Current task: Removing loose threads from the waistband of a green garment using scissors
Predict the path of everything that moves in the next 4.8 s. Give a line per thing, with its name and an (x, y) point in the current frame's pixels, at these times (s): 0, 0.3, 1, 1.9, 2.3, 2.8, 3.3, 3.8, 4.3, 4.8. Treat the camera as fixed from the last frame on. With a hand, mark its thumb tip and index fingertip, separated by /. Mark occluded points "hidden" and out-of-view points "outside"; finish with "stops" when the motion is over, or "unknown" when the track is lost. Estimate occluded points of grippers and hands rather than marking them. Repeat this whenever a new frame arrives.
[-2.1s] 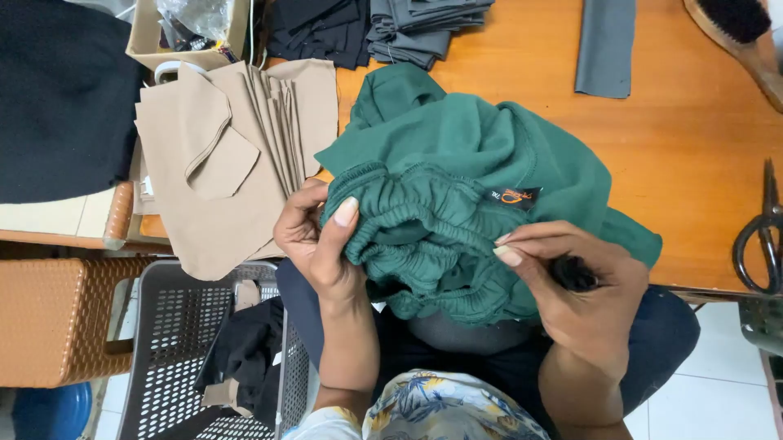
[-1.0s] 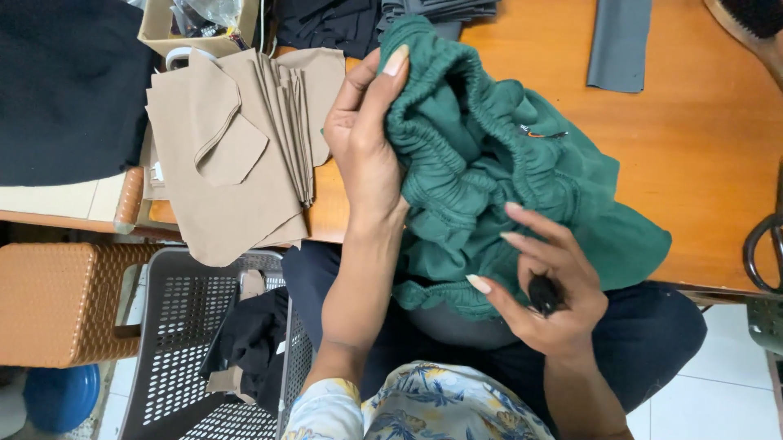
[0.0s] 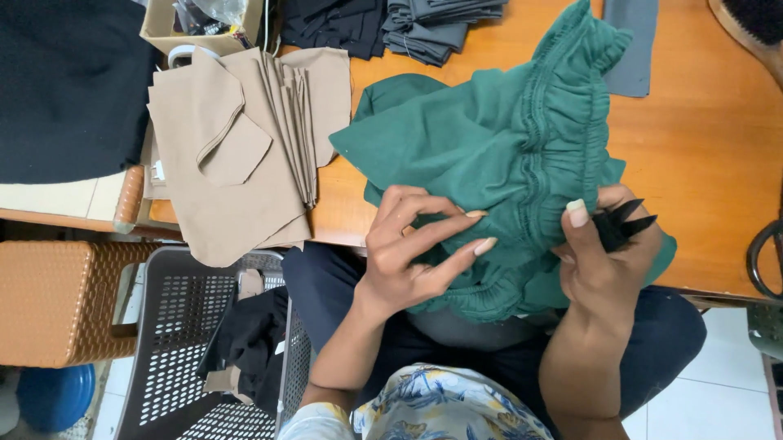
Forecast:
green garment with elastic waistband: (502, 171) (500, 173) (501, 187) (509, 197) (503, 187) (510, 181) (506, 180) (503, 192) (506, 193) (498, 190)
small black thread snips: (615, 227) (624, 231) (588, 271) (618, 284) (643, 271) (658, 256) (626, 256) (638, 266) (596, 240) (600, 267)
left hand: (488, 239)/(476, 221) (468, 245)/(464, 237) (477, 240)/(450, 205) (501, 265)/(491, 276) (512, 248)/(502, 256) (517, 243)/(523, 226) (547, 243)/(514, 202) (522, 263)/(512, 232) (528, 276)/(503, 260) (510, 265)/(496, 244)
right hand: (577, 207)/(590, 212) (585, 212)/(598, 214) (532, 260)/(555, 265) (557, 253)/(557, 274) (572, 251)/(595, 229) (585, 205)/(595, 234) (561, 226)/(568, 251) (547, 244)/(536, 200) (531, 232)/(527, 256) (583, 254)/(585, 233)

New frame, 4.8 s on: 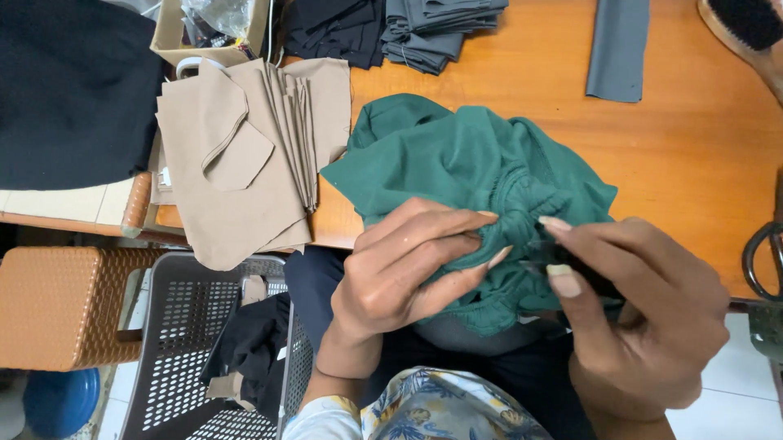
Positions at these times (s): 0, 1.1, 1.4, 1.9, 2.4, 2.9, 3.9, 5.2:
small black thread snips: (575, 266) (553, 268) (553, 265) (550, 265) (563, 272) (557, 266) stops
left hand: (489, 264)/(476, 245) (493, 276)/(479, 251) (496, 279)/(480, 251) (491, 275)/(477, 250) (479, 282)/(480, 260) (479, 296)/(487, 269) stops
right hand: (559, 253)/(562, 234) (528, 261)/(539, 239) (534, 260)/(546, 237) (530, 265)/(544, 238) (551, 302)/(540, 246) (542, 290)/(523, 253) (525, 291)/(518, 269) (542, 288)/(522, 261)

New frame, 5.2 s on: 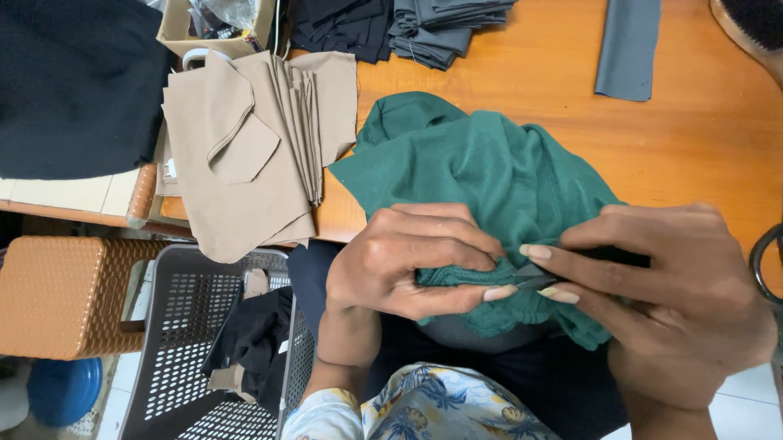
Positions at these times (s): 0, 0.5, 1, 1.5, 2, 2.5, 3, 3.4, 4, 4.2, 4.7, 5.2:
small black thread snips: (569, 263) (557, 261) (557, 263) (561, 265) (579, 254) (565, 261) (562, 262) (564, 266) (616, 270) (592, 279) (624, 250) (639, 251)
left hand: (487, 296)/(493, 265) (504, 293)/(492, 268) (509, 292)/(494, 269) (507, 293)/(492, 270) (509, 291)/(487, 270) (503, 300)/(485, 271) (496, 300)/(489, 276) (497, 302)/(487, 274) (492, 289)/(492, 266) (500, 274)/(497, 240) (503, 285)/(484, 205) (480, 293)/(478, 233)
right hand: (551, 284)/(531, 257) (541, 284)/(521, 256) (532, 288)/(518, 259) (529, 293)/(519, 262) (554, 269)/(540, 251) (543, 291)/(525, 256) (536, 290)/(519, 261) (537, 293)/(521, 264) (545, 327)/(578, 226) (544, 277)/(541, 234) (566, 238)/(575, 220) (582, 244)/(589, 222)

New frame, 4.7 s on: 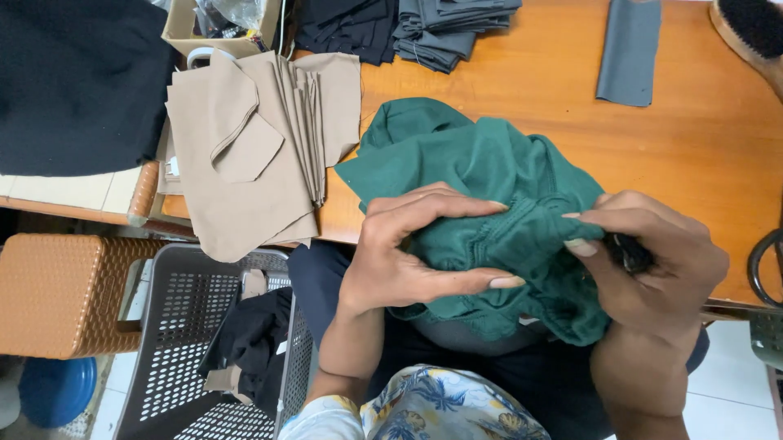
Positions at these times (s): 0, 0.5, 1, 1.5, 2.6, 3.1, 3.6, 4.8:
green garment with elastic waistband: (492, 196) (489, 201) (490, 201) (492, 201) (494, 223) (495, 252) (495, 207) (499, 191)
small black thread snips: (629, 252) (644, 253) (625, 298) (649, 272) (671, 214) (647, 187) (580, 272) (531, 290)
left hand: (511, 284)/(493, 205) (487, 292)/(486, 233) (493, 263)/(503, 239) (501, 255)/(511, 243) (544, 247)/(540, 169) (549, 170)/(537, 157) (460, 84)/(471, 91) (421, 26)/(447, 26)
right hand: (572, 239)/(580, 222) (588, 246)/(595, 224) (544, 256)/(560, 218) (575, 225)/(583, 231) (619, 202)/(608, 229) (606, 156)/(602, 216) (524, 240)/(549, 204) (481, 253)/(528, 226)

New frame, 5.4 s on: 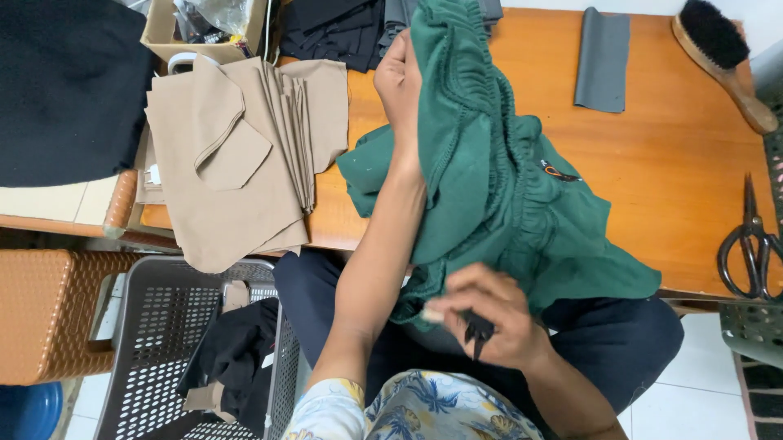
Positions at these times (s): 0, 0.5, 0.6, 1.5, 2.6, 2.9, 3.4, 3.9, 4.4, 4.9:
green garment with elastic waistband: (489, 189) (490, 184) (489, 186) (498, 208) (492, 181) (503, 188) (508, 195) (493, 196) (477, 193) (466, 188)
small black thread snips: (477, 331) (446, 346) (443, 333) (698, 320) (645, 166) (720, 130) (687, 131) (640, 178) (610, 236) (602, 280)
left hand: (409, 38)/(431, 35) (399, 22)/(403, 51) (396, 18)/(399, 46) (341, 18)/(354, 26) (338, 123)/(359, 101) (349, 166)/(368, 131) (484, 211)/(485, 160) (523, 205)/(534, 147) (448, 186)/(466, 150) (515, 257)/(506, 203)
right hand: (439, 304)/(430, 303) (420, 318)/(441, 302) (428, 306)/(448, 289) (635, 293)/(671, 296) (601, 146)/(606, 153) (644, 129)/(634, 140) (625, 135)/(613, 155) (591, 166)/(569, 174) (538, 242)/(545, 194) (537, 241)/(545, 223)

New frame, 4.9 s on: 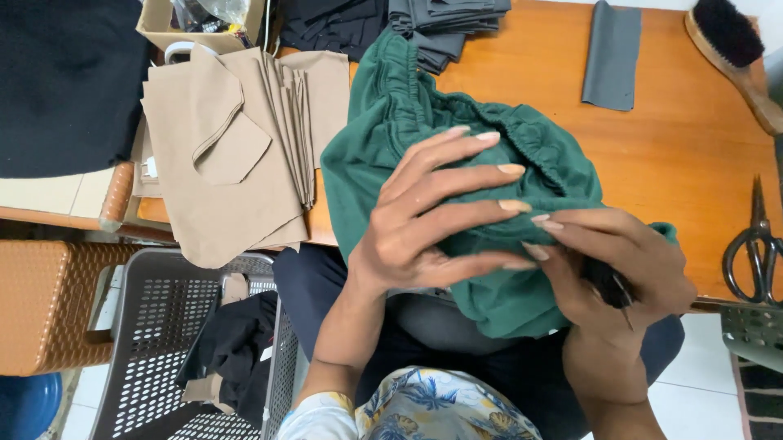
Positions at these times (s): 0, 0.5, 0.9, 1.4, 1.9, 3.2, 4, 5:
small black thread snips: (611, 287) (594, 348) (571, 354) (609, 320) (584, 267) (564, 264) (560, 266) (551, 264)
left hand: (522, 263)/(514, 208) (526, 302)/(510, 220) (509, 262)/(515, 221) (499, 246)/(503, 231) (490, 248)/(504, 246) (489, 255)/(501, 249) stops
right hand: (544, 246)/(552, 227) (546, 279)/(558, 264) (545, 270)/(543, 268) (577, 318)/(553, 258) (586, 267)/(567, 234) (555, 275)/(547, 250) (556, 258)/(548, 233) (545, 267)/(541, 242)

